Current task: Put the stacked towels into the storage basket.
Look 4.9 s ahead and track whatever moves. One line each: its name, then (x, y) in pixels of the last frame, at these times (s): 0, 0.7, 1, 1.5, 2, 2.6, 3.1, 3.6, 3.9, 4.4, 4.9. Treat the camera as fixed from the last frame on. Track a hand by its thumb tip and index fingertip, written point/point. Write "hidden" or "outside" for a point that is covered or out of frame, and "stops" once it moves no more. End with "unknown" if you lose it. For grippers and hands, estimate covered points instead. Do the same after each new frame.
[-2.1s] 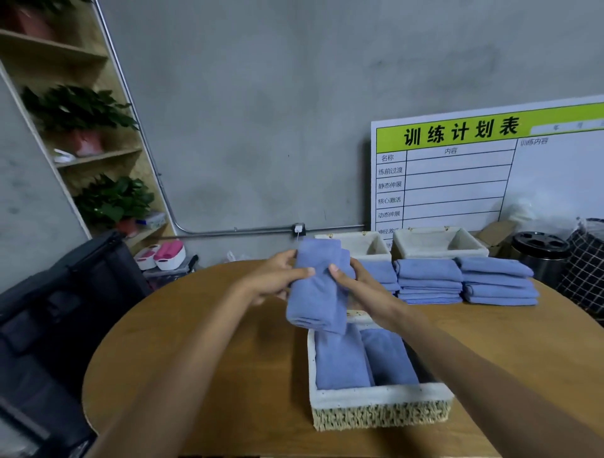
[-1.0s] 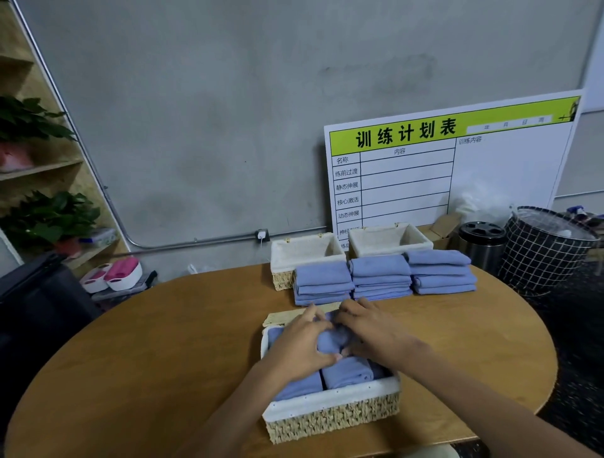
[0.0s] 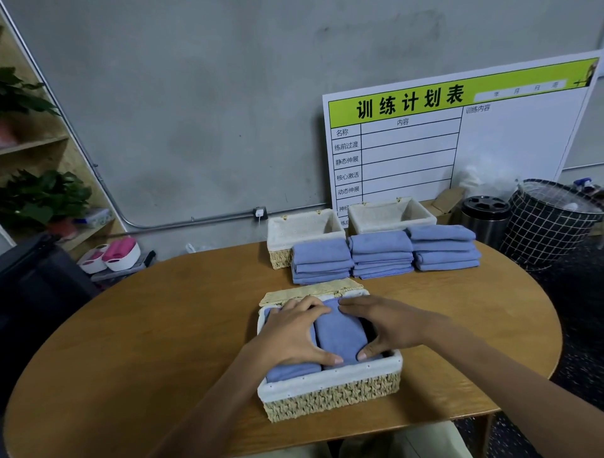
lined wicker basket: (329, 361) (329, 361) (329, 361) (225, 348) (213, 286) (217, 253) stops
lined wicker basket: (303, 234) (303, 234) (303, 234) (303, 234) (303, 234) (303, 234) (303, 234) (303, 234) (303, 232) (295, 192) (288, 237)
folded blue towels: (340, 333) (299, 342) (259, 336) (245, 317) (229, 267) (231, 239) stops
left hand: (341, 359)/(332, 307) (297, 371)/(294, 317) (254, 363)/(254, 313) (206, 382)/(179, 317) (201, 310)/(167, 268) (202, 271)/(191, 244) (221, 247)/(202, 218) (283, 244)/(269, 212) (288, 246)/(273, 210) (275, 208)/(253, 158) (253, 276)/(218, 189)
right hand: (354, 356)/(339, 301) (308, 363)/(297, 308) (267, 357)/(261, 313) (258, 363)/(268, 290) (236, 297)/(247, 268) (233, 259)/(247, 238) (250, 256)/(254, 244) (317, 217)/(333, 218) (314, 227)/(324, 209) (311, 200)/(321, 159) (309, 256)/(321, 184)

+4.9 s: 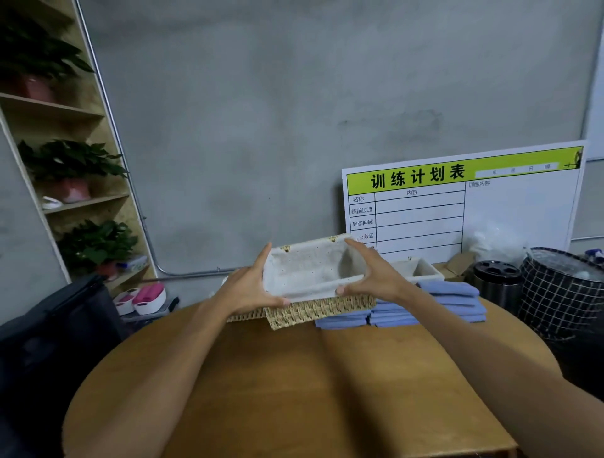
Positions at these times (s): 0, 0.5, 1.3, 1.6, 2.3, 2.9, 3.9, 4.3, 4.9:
lined wicker basket: (317, 280) (324, 368) (330, 389) stops
folded blue towels: (342, 318) (342, 318) (342, 318) (342, 318) (331, 278) (303, 355) (304, 381) (305, 385) (303, 387)
left hand: (294, 306)/(270, 240) (299, 398)/(278, 320) (295, 296)/(295, 296) (328, 287)/(331, 284) (328, 274)/(319, 270) (291, 346)/(282, 315) (300, 392)/(297, 359) (297, 400)/(300, 358) (329, 296)/(333, 298)
right hand: (336, 293)/(346, 240) (346, 395)/(354, 326) (356, 313)/(360, 301) (350, 297)/(351, 300) (342, 273)/(358, 262) (308, 345)/(319, 315) (311, 385)/(305, 358) (312, 391)/(303, 358) (355, 306)/(353, 307)

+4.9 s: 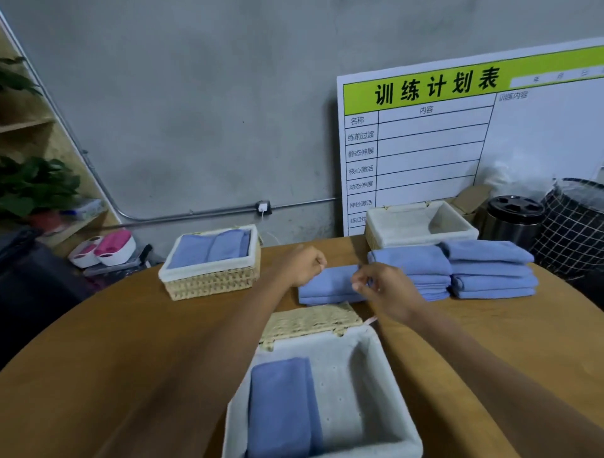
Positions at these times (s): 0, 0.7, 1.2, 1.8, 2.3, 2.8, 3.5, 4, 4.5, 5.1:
folded blue towels: (330, 285) (313, 250) (337, 357) (338, 379) (338, 380) (338, 381) (340, 374) stops
folded blue towels: (412, 262) (412, 262) (412, 262) (412, 262) (412, 262) (412, 262) (412, 262) (406, 260) (403, 257) (294, 306)
left hand: (320, 266)/(324, 267) (326, 245)/(305, 239) (310, 360)/(297, 320) (333, 396)/(324, 366) (340, 422)/(327, 347) (335, 427)/(327, 352) (364, 260)/(367, 266) (393, 263)/(383, 248) (397, 251)/(383, 248) (281, 300)/(281, 302)
right hand: (357, 286)/(355, 289) (340, 254)/(341, 234) (346, 353)/(349, 290) (355, 369)/(327, 316) (355, 403)/(341, 351) (365, 415)/(340, 361) (401, 264)/(398, 257) (399, 262)/(400, 271) (415, 248)/(412, 251) (304, 292)/(329, 251)

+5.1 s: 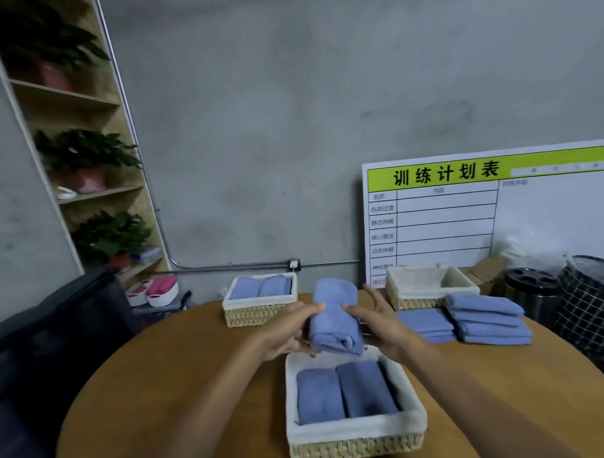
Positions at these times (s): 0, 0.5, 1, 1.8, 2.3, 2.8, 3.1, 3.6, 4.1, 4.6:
folded blue towels: (335, 316) (316, 385) (317, 389) (318, 389) (318, 396) stops
folded blue towels: (427, 326) (427, 326) (427, 326) (427, 326) (427, 326) (412, 327) (416, 333) (385, 299) (366, 376) (368, 384)
left hand: (328, 309)/(325, 316) (314, 389)/(312, 360) (323, 395)/(316, 359) (318, 418)/(313, 363) (338, 327)/(341, 333) (405, 320)/(399, 315) (414, 330)/(402, 320) (390, 298)/(371, 294) (360, 378)/(353, 359) (365, 388)/(359, 364)
right hand: (342, 309)/(358, 286) (321, 381)/(327, 339) (317, 384)/(316, 353) (326, 415)/(316, 365) (379, 319)/(376, 319) (417, 321)/(416, 323) (418, 320)/(422, 328) (393, 291)/(406, 275) (373, 368)/(362, 343) (371, 382)/(366, 352)

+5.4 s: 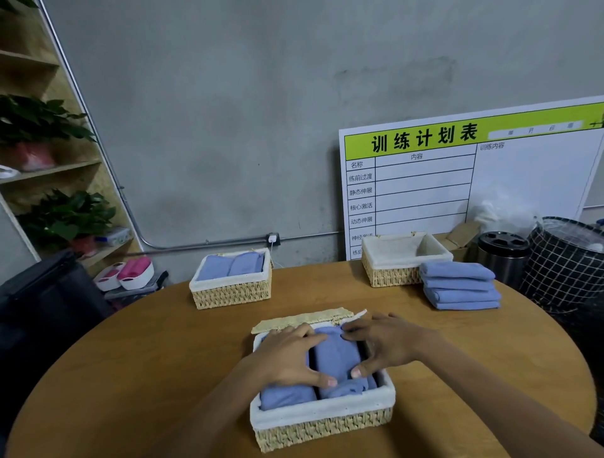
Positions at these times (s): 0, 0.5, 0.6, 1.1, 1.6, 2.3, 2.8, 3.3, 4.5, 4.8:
lined wicker basket: (322, 389) (322, 389) (322, 389) (324, 380) (327, 318) (320, 286) (319, 272) stops
lined wicker basket: (405, 260) (405, 260) (405, 260) (405, 260) (405, 260) (405, 260) (405, 260) (405, 260) (396, 209) (365, 221)
folded blue towels: (286, 382) (286, 382) (286, 382) (292, 362) (301, 298) (302, 273) (303, 262) stops
folded blue towels: (340, 363) (339, 360) (339, 360) (345, 354) (341, 297) (334, 268) (332, 257) stops
left hand: (333, 378)/(326, 331) (335, 386)/(328, 331) (323, 364)/(316, 316) (306, 335)/(280, 300) (310, 303)/(284, 273) (320, 289)/(286, 256) (320, 276)/(290, 248) (370, 262)/(351, 224) (382, 218)/(357, 171) (351, 234)/(317, 172)
right hand: (349, 372)/(342, 331) (349, 377)/(339, 330) (346, 362)/(341, 320) (340, 328)/(357, 295) (354, 276)/(367, 267) (334, 291)/(351, 266) (337, 277)/(352, 257) (385, 244)/(396, 228) (416, 209)/(422, 183) (383, 222)/(397, 180)

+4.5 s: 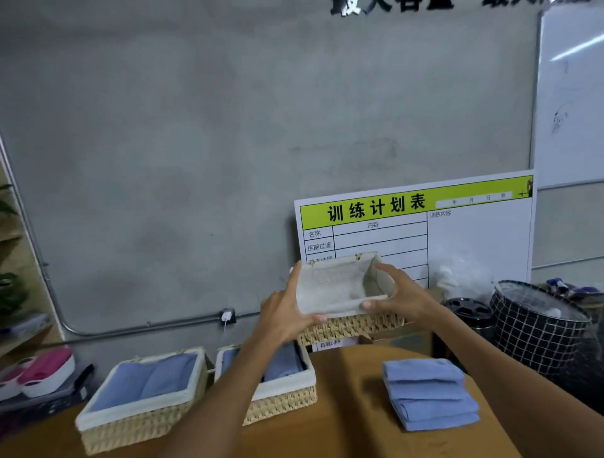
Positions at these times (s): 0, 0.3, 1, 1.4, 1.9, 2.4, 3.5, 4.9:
lined wicker basket: (347, 298) (307, 325) outside outside outside stops
folded blue towels: (425, 379) (425, 379) (425, 379) (425, 379) (425, 379) (425, 379) (365, 354) outside
left hand: (328, 317)/(297, 260) (278, 360)/(235, 274) outside outside outside/(201, 450) (376, 352)/(376, 356) (357, 343)/(341, 349) outside
right hand: (365, 306)/(370, 272) (316, 346)/(336, 279) outside outside outside/(380, 450) (414, 367)/(416, 364) (374, 345)/(404, 335) outside

